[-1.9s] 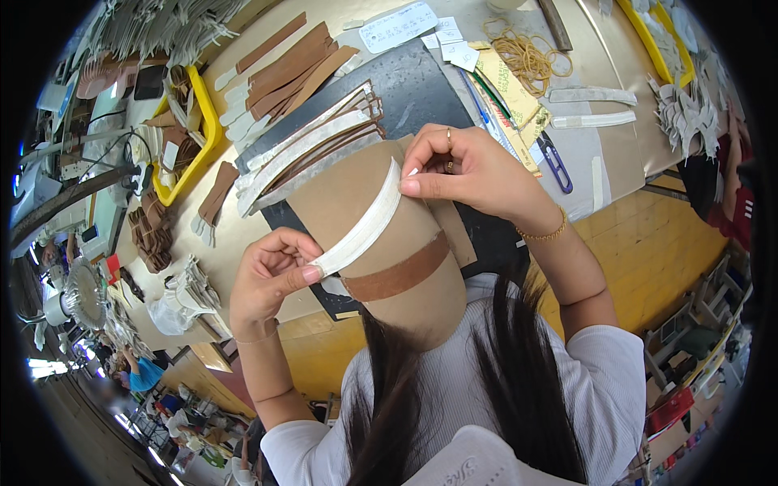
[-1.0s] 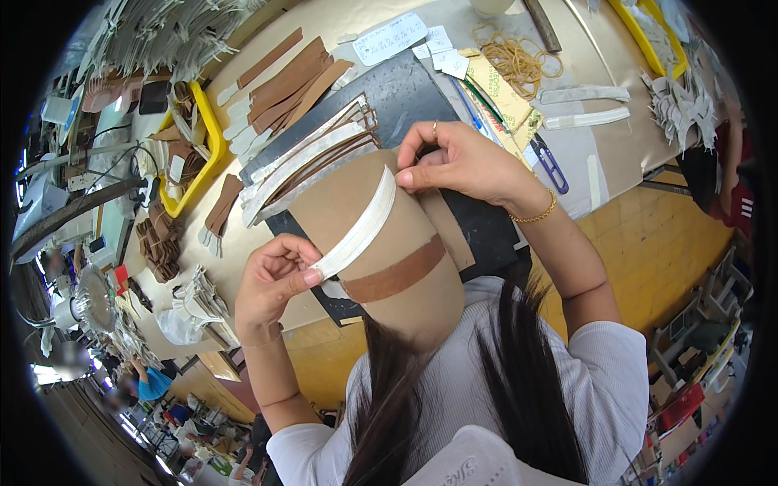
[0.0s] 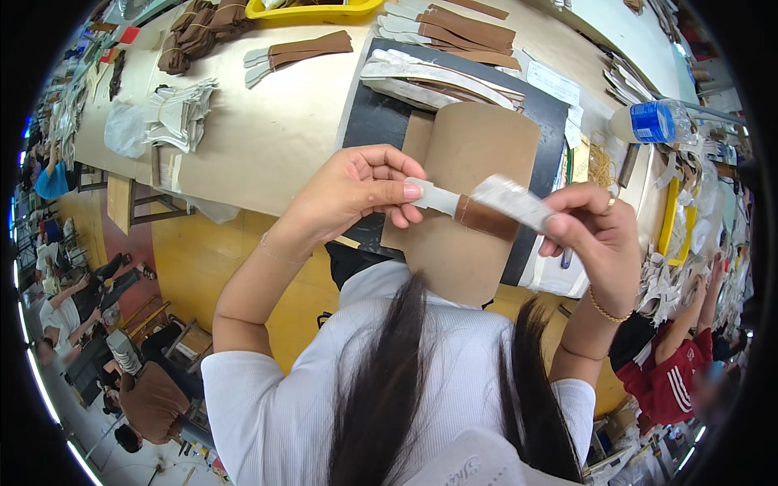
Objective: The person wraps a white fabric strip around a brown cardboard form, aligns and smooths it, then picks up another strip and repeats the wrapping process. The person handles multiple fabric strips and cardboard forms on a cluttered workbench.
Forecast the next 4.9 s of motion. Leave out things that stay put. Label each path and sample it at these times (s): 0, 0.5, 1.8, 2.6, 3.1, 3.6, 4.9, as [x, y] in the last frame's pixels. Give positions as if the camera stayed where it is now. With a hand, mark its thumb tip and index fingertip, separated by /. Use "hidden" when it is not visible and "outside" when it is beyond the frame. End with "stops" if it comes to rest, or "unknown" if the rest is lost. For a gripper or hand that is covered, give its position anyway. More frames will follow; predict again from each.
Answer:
white fabric strip: [529, 209] [476, 219] [469, 226] [466, 234] [453, 233] [455, 232] [459, 219]
brown strip with grey tip: [489, 220] [487, 209] [477, 213] [474, 223] [460, 223] [457, 222] [451, 230]
left hand: [418, 185]/[421, 178] [425, 175]/[443, 187] [414, 200]/[412, 167] [402, 201]/[391, 160] [387, 195]/[378, 156] [386, 192]/[378, 155] [379, 197]/[371, 158]
right hand: [551, 218]/[546, 207] [491, 222]/[498, 223] [497, 227]/[510, 229] [508, 243]/[527, 244] [507, 234]/[516, 238] [509, 230]/[504, 234] [596, 216]/[582, 213]

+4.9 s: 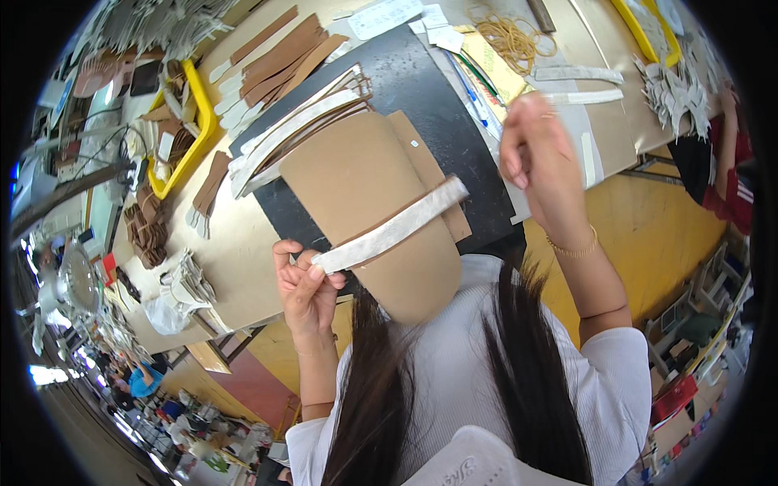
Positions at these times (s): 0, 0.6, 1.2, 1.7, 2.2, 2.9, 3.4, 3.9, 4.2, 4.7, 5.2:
white fabric strip: [395, 228] [385, 238] [391, 236] [301, 145] [284, 145] stops
brown strip with grey tip: [399, 241] [385, 251] [384, 231] hidden hidden hidden hidden hidden hidden hidden hidden
white fabric strip: [583, 97] [583, 97] [583, 97] [591, 97] [564, 71] [326, 250] [397, 266] [377, 265] [374, 270] [352, 280] [349, 275]
left hand: [317, 269]/[294, 242] [329, 262]/[306, 242] [305, 282]/[299, 267] [209, 196]/[209, 171] [227, 180]/[220, 167] [255, 241]/[253, 232] [363, 294]/[373, 269] [376, 253]/[389, 255] [374, 261]/[385, 264] [351, 247]/[357, 250] [341, 240]/[347, 242]
right hand: [511, 120]/[495, 128] [430, 283]/[405, 214] [520, 121]/[512, 101] [573, 107]/[566, 93] [571, 89]/[569, 73] [418, 247]/[372, 180] [434, 234]/[430, 216] [414, 249]/[406, 236] [410, 249]/[407, 243] [381, 258]/[375, 242] [371, 254]/[370, 248]

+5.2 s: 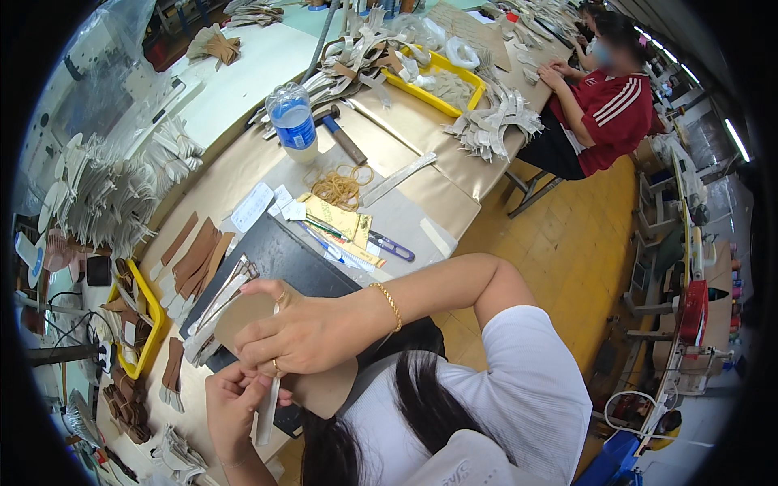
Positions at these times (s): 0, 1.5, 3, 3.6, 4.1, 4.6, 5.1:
white fabric strip: [271, 386] [276, 399] [272, 383] [273, 396] [283, 390] [280, 394] [289, 389]
left hand: [263, 370]/[270, 373] [276, 390]/[265, 375] [296, 407]/[267, 357] [299, 399]/[281, 374] [304, 398]/[305, 383] [304, 400]/[303, 383] [307, 403]/[288, 389]
right hand: [283, 372]/[280, 368] [294, 369]/[285, 353] [321, 371]/[320, 353] [334, 380]/[339, 370] [362, 423]/[355, 410] [364, 427]/[360, 412] [348, 345]/[359, 336]

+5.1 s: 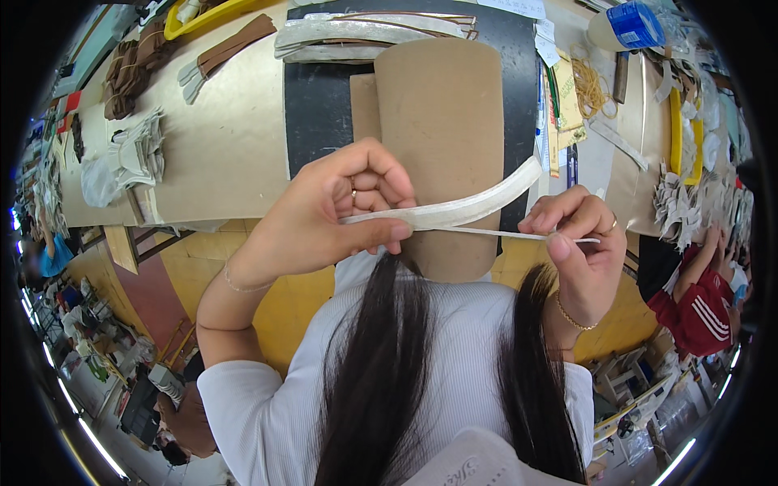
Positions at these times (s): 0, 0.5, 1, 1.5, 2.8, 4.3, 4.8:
white fabric strip: [445, 214] [447, 216] [449, 215] [448, 216] [440, 223] [430, 218] [428, 219]
left hand: [402, 230]/[399, 192] [408, 236]/[414, 211] [407, 229]/[403, 206] [404, 228]/[399, 204] [389, 233]/[376, 209] [352, 229]/[333, 183] [356, 223]/[339, 178]
right hand: [548, 239]/[559, 243] [548, 266]/[558, 263] [540, 229]/[552, 234] [539, 233]/[553, 239] [502, 205]/[517, 210] [493, 209]/[500, 202] [488, 205]/[495, 199]

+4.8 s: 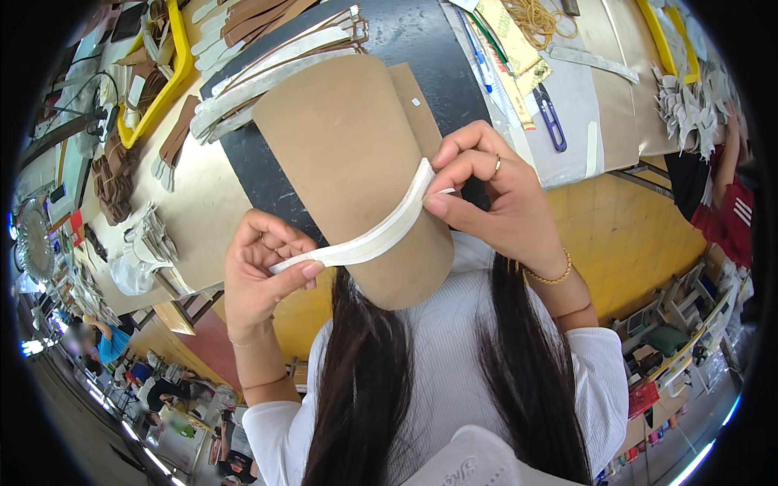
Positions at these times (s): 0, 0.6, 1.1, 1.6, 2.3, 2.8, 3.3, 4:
white fabric strip: [374, 243] [377, 242] [376, 243] [380, 244] [370, 239] [362, 234] [357, 236] [268, 160]
left hand: [315, 266]/[285, 233] [321, 257]/[290, 225] [320, 257]/[290, 224] [321, 254]/[289, 221] [314, 253]/[293, 221] [324, 244]/[297, 212] [330, 244]/[302, 208] [282, 208]/[183, 114]
right hand: [432, 207]/[440, 197] [429, 197]/[430, 185] [432, 195]/[434, 187] [429, 169]/[431, 155] [462, 180]/[453, 118] [505, 135]/[489, 87] [420, 272]/[386, 212] [325, 192]/[319, 163]

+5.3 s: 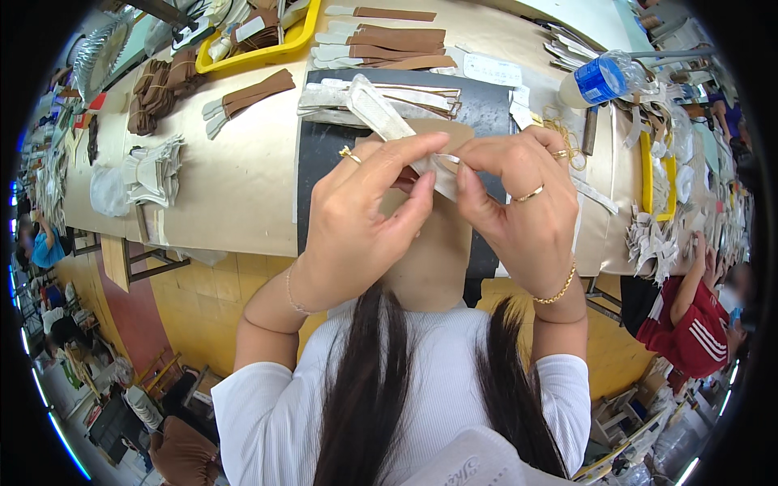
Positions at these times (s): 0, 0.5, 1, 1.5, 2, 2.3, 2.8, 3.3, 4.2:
white fabric strip: [404, 136] [379, 116] [380, 85] [421, 114] [432, 124] [433, 124] [444, 129] [451, 135] [458, 157]
left hand: [429, 180]/[439, 137] [395, 161]/[404, 130] [389, 112]/[395, 76] [412, 117]/[447, 106] [431, 128]/[468, 120] [424, 128]/[459, 119] [437, 141]/[471, 135] [443, 146]/[474, 131] [447, 165]/[489, 148]
right hand: [461, 165]/[477, 163] [425, 168]/[441, 152] [445, 151]/[440, 142] [443, 165]/[442, 152] [450, 183]/[455, 173] [461, 181]/[466, 177] [451, 202]/[449, 180] [462, 222]/[459, 204] [503, 193]/[488, 184]

